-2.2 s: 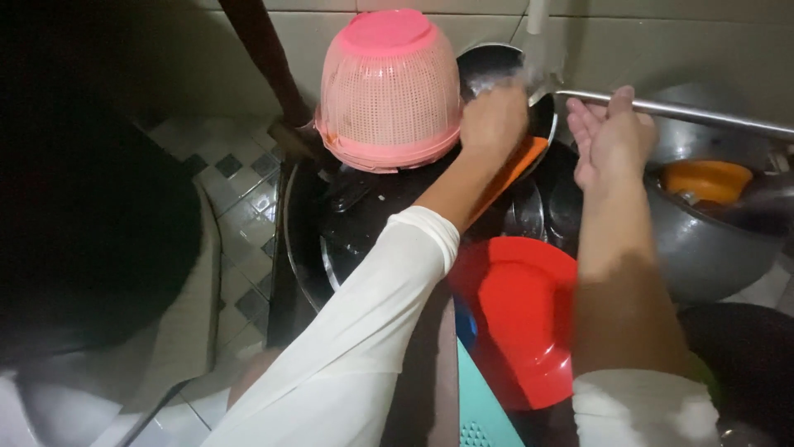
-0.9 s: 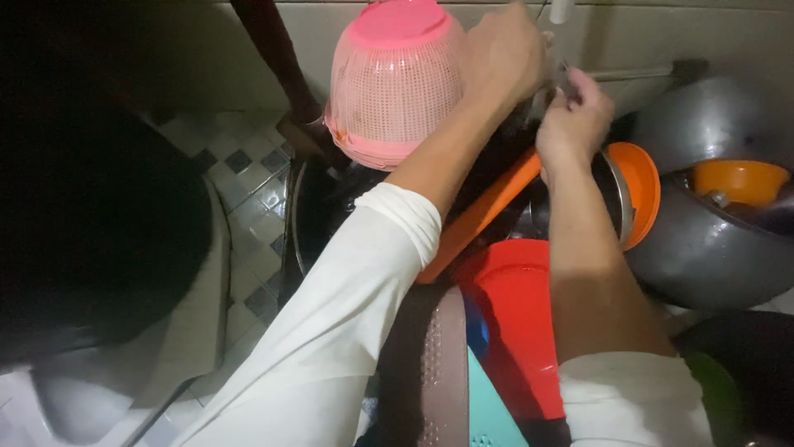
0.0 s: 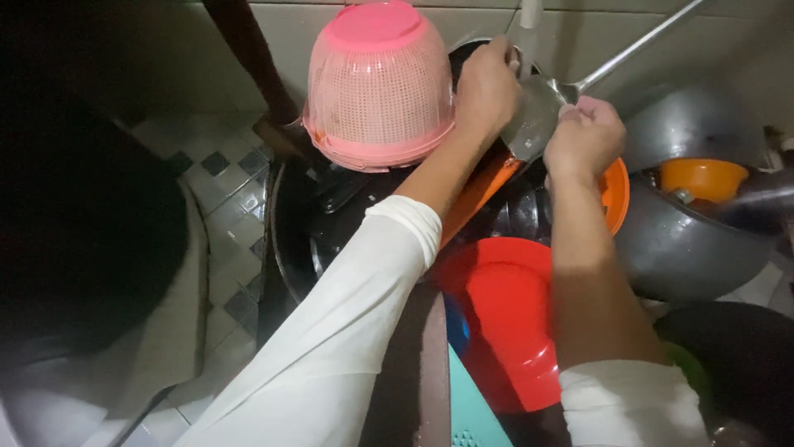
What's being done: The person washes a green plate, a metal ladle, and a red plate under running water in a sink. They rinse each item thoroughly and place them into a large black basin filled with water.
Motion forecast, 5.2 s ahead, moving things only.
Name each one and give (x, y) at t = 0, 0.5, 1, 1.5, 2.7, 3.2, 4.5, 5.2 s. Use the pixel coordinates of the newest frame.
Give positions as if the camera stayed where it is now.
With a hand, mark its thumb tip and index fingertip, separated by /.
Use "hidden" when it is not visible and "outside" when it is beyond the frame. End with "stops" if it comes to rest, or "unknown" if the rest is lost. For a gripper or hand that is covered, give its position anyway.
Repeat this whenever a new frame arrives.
long-handled metal ladle: (610, 66) (608, 74) (552, 80) (553, 83) (493, 82) (479, 88) (444, 100) (451, 100)
left hand: (514, 59)/(511, 67) (518, 60)/(505, 44) (499, 41)/(497, 30) (490, 189)/(487, 169) (467, 130)/(411, 94) (421, 116)/(424, 97) (394, 129)/(403, 136) (415, 138)/(419, 137)
right hand: (569, 110)/(574, 103) (547, 106)/(544, 98) (530, 102)/(521, 93) (536, 68)/(524, 73) (531, 52)/(509, 52) (520, 53)/(499, 63) (517, 60)/(508, 74) (511, 54)/(487, 83)

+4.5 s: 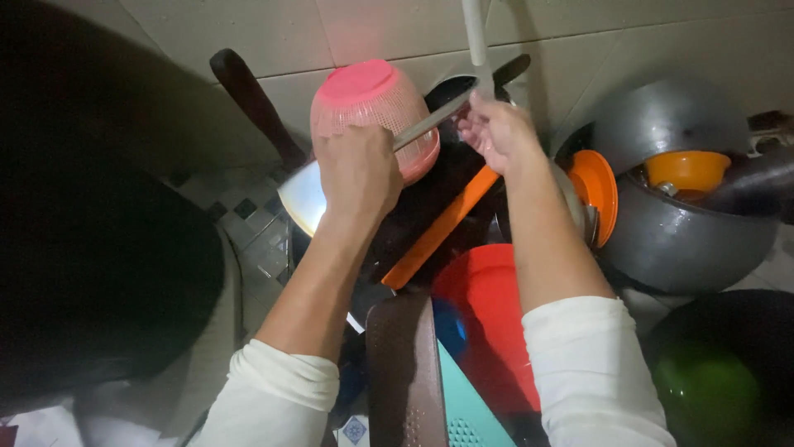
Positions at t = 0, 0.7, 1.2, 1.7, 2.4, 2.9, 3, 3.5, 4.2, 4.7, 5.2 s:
long-handled metal ladle: (416, 130) (423, 130) (431, 128) (438, 131) (441, 127) (453, 119) (463, 119) (481, 108) (612, 93) (577, 77) (584, 47)
left hand: (373, 159)/(382, 164) (391, 164)/(395, 163) (392, 171)/(399, 172) (402, 169)/(410, 166) (408, 168)/(415, 163) (425, 152)/(423, 153) (430, 149)/(431, 147) (445, 139)/(457, 115) (517, 118)/(502, 110) (538, 90)/(517, 101) (516, 92)/(499, 83)
right hand: (476, 90)/(472, 102) (472, 85)/(459, 111) (477, 84)/(466, 114) (493, 91)/(476, 117) (492, 87)/(483, 102) (502, 92)/(494, 102) (503, 88)/(497, 101) (501, 75)/(486, 95) (620, 79)/(608, 88) (496, 160)/(499, 118) (490, 148)/(511, 105)

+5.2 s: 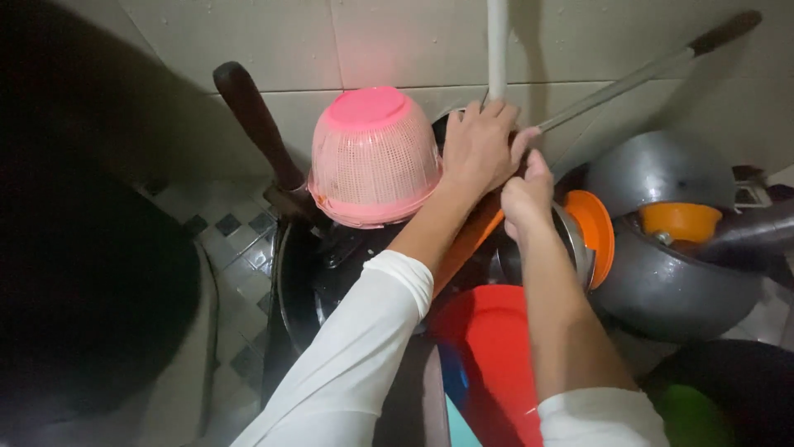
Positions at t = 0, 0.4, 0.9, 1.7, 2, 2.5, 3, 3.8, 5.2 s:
long-handled metal ladle: (602, 96) (589, 107) (603, 100) (585, 119) (583, 117) (594, 93) (584, 96) (639, 74) outside
left hand: (531, 131)/(514, 120) (501, 142)/(498, 143) (508, 180)/(509, 158) (507, 163)/(510, 157) (514, 173)/(514, 156) (500, 156)/(496, 149) (496, 145)/(491, 148) (515, 124)/(525, 115) (619, 445)/(638, 409)
right hand: (500, 184)/(522, 142) (506, 163)/(506, 138) (515, 153)/(520, 135) (507, 165)/(507, 140) (510, 163)/(517, 137) (502, 171)/(519, 144) (500, 173)/(501, 132) (596, 132)/(642, 57) outside

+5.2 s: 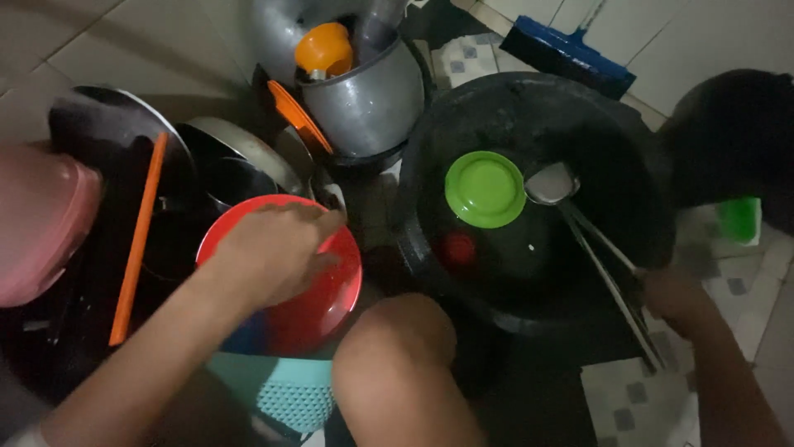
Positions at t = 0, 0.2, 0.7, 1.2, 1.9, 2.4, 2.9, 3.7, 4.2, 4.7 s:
long-handled metal ladle: (602, 238) (589, 234) (548, 189) stops
red plastic plate: (288, 276) (288, 276) (288, 276) (296, 270) (201, 107) (124, 113) (126, 72) (92, 115) (68, 107) (93, 77)
left hand: (329, 264)/(331, 229) (250, 301)/(250, 256) (127, 327)/(122, 282) (139, 316)/(120, 280) (100, 263)/(81, 245) (107, 184)/(105, 185) (132, 169)/(109, 160) (69, 164)/(73, 161) (64, 171)/(66, 177) (108, 149)/(95, 143)
right hand: (639, 295)/(637, 300) (630, 290)/(631, 301) (349, 222)/(362, 193) (309, 239)/(330, 208) (259, 91)/(268, 60) (189, 123)/(215, 111) (169, 87)/(183, 69) (166, 113)/(189, 99) (168, 106)/(174, 83) (160, 78)/(151, 36)

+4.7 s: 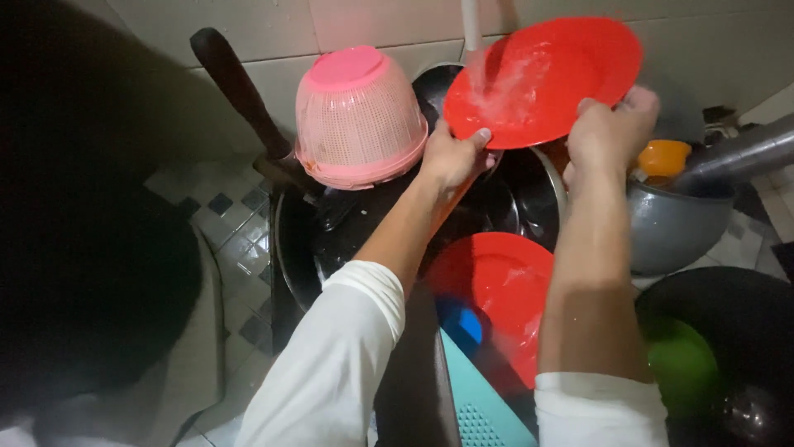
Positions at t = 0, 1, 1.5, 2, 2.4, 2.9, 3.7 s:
red plastic plate: (543, 82) (499, 102) (541, 70) (483, 81) (504, 102) (516, 81) (547, 81)
left hand: (488, 128)/(477, 116) (496, 147)/(455, 129) (482, 125)/(453, 95) (449, 105)/(414, 81) (449, 106)/(453, 135) (455, 99)/(452, 92) (491, 128)/(487, 124)
right hand: (591, 114)/(615, 83) (550, 104)/(574, 100) (569, 112)/(599, 86) (521, 118)/(535, 111) (570, 103)/(589, 97) (569, 123)/(575, 100) (599, 103)/(613, 63)

